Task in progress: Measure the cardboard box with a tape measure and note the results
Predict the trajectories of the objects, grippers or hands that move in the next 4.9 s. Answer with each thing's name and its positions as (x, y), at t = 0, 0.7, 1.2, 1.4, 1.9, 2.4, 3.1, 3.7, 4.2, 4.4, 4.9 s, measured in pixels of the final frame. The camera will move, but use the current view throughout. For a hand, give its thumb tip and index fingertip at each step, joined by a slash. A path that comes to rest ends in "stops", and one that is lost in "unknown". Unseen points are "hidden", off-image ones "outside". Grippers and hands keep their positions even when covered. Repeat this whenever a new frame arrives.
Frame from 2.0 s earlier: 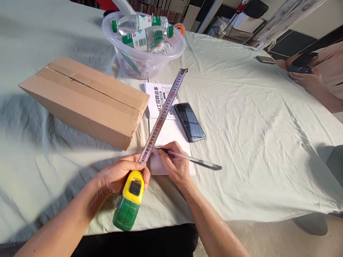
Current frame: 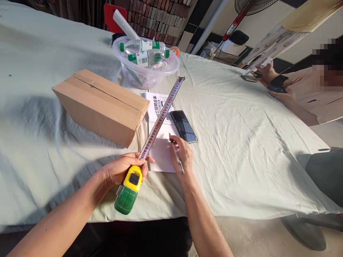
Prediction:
yellow and green tape measure: (130, 187) (106, 226) (116, 235) (107, 254) outside outside outside outside outside outside outside
brown cardboard box: (103, 106) (103, 106) (104, 112) (105, 115) (101, 121) (102, 119) (110, 136) (113, 139) (114, 122) (114, 118) (121, 109)
black and clear pen: (177, 154) (167, 143) stops
left hand: (146, 161)/(153, 163) (137, 207)/(139, 219) (145, 205)/(147, 211) (129, 212)/(132, 214) outside/(73, 256) outside/(79, 252) outside outside (64, 224)/(66, 218) (89, 225)/(91, 221) (100, 222)/(104, 219)
right hand: (174, 145)/(168, 138) (129, 158)/(154, 115) unknown

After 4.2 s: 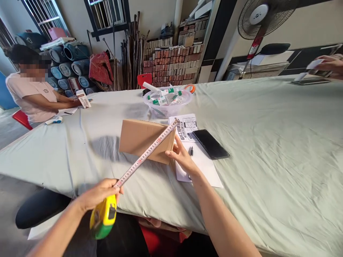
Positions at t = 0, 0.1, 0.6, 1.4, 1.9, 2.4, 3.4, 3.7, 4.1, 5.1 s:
yellow and green tape measure: (105, 214) (123, 228) (136, 238) (150, 216) (163, 184) stops
brown cardboard box: (147, 141) (148, 138) (151, 133) (138, 130) stops
black and clear pen: (191, 156) (191, 156) (191, 156) (191, 156) (186, 166) (200, 161) stops
left hand: (124, 189)/(122, 194) (135, 198)/(135, 203) (141, 204)/(143, 210) (161, 186)/(163, 188) (175, 168)/(181, 168) (174, 165)/(175, 167) (175, 165)/(176, 167) (175, 166)/(176, 168) (175, 166)/(178, 168) (175, 166)/(178, 166)
right hand: (167, 151)/(173, 131) (168, 148)/(175, 132) (172, 143)/(180, 130) (182, 145)/(177, 139) (200, 156)/(195, 157) (186, 164)/(186, 164) (186, 165)/(186, 166) stops

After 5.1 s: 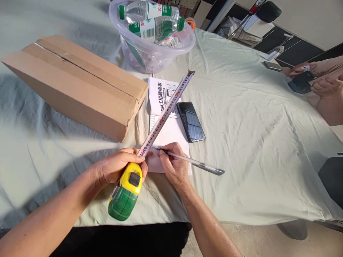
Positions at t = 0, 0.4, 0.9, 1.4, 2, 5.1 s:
brown cardboard box: (81, 85) (81, 85) (81, 85) (81, 85) (81, 85) (100, 128)
black and clear pen: (189, 161) (193, 160) (190, 160) (204, 160) (177, 156) (233, 186)
left hand: (147, 159)/(151, 158) (146, 160)/(153, 157) (147, 159)/(149, 161) (146, 161)/(147, 159) (146, 167)/(150, 166) unknown
right hand: (162, 152)/(161, 153) (164, 151)/(163, 153) (163, 151)/(163, 153) (176, 145)/(174, 145) (180, 142)/(171, 131) (151, 161)/(164, 100)

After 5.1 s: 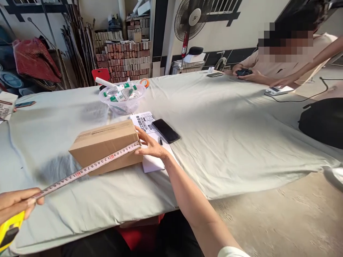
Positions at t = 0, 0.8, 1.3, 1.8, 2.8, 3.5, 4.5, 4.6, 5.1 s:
yellow and green tape measure: hidden hidden (35, 222) (102, 246) (105, 241) (131, 185) (128, 184) stops
brown cardboard box: (107, 147) (106, 147) (110, 142) (112, 133) (94, 138) (91, 134) stops
black and clear pen: (161, 142) (161, 142) (161, 142) (161, 142) (161, 142) (164, 155) (164, 156) stops
right hand: (135, 155)/(133, 126) (134, 158)/(133, 126) (133, 147)/(136, 125) (136, 138)/(136, 126) (110, 165)/(118, 131) (168, 145)/(161, 146) (151, 157)/(152, 160) stops

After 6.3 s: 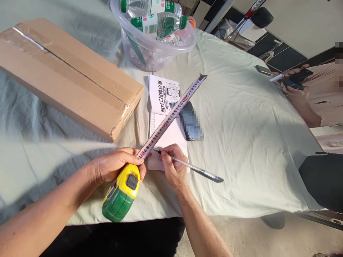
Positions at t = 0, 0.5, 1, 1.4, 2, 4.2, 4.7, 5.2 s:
yellow and green tape measure: (123, 191) (123, 192) (123, 192) (123, 192) (122, 192) outside outside hidden
brown cardboard box: (68, 76) (68, 76) (68, 76) (68, 76) (68, 76) (72, 118) (85, 120) (95, 143)
black and clear pen: (188, 165) (189, 166) (193, 166) (190, 165) (186, 163) (193, 158) stops
left hand: (146, 162)/(148, 161) (146, 163)/(149, 161) (145, 162)/(149, 160) (145, 162)/(146, 160) (145, 164)/(153, 162) outside outside outside
right hand: (164, 152)/(162, 156) (165, 152)/(163, 157) (168, 152)/(166, 157) (167, 151)/(165, 156) (173, 145)/(172, 140) (123, 145)/(144, 106) (128, 147)/(149, 101) (152, 158)/(149, 106)

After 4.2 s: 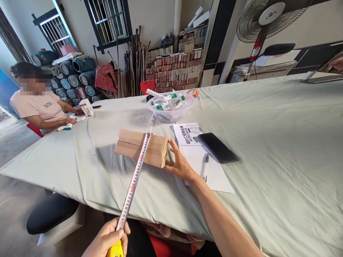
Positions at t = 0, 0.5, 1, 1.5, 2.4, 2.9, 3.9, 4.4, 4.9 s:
yellow and green tape measure: (115, 251) (118, 250) (81, 195) (82, 165) (130, 229) (134, 234) (169, 197) (170, 195) (170, 193)
brown cardboard box: (141, 148) (147, 147) (151, 153) (152, 155) (154, 140) (156, 136) (148, 135) stops
black and clear pen: (205, 167) (205, 167) (205, 167) (205, 167) (205, 167) (205, 167) (207, 172) (235, 176) (232, 191)
left hand: (125, 229)/(128, 233) (129, 221)/(132, 225) (105, 181)/(104, 184) (104, 160)/(103, 162) (139, 199)/(140, 202) (141, 202)/(142, 206) (182, 179)/(189, 178) (181, 176)/(187, 176) (181, 175)/(183, 178)
right hand: (165, 165)/(171, 139) (166, 160)/(172, 137) (178, 160)/(172, 138) (177, 163)/(171, 141) (178, 150)/(180, 136) (181, 147)/(183, 133) (214, 159)/(205, 158) (201, 167)/(201, 166) (195, 172)/(195, 175)

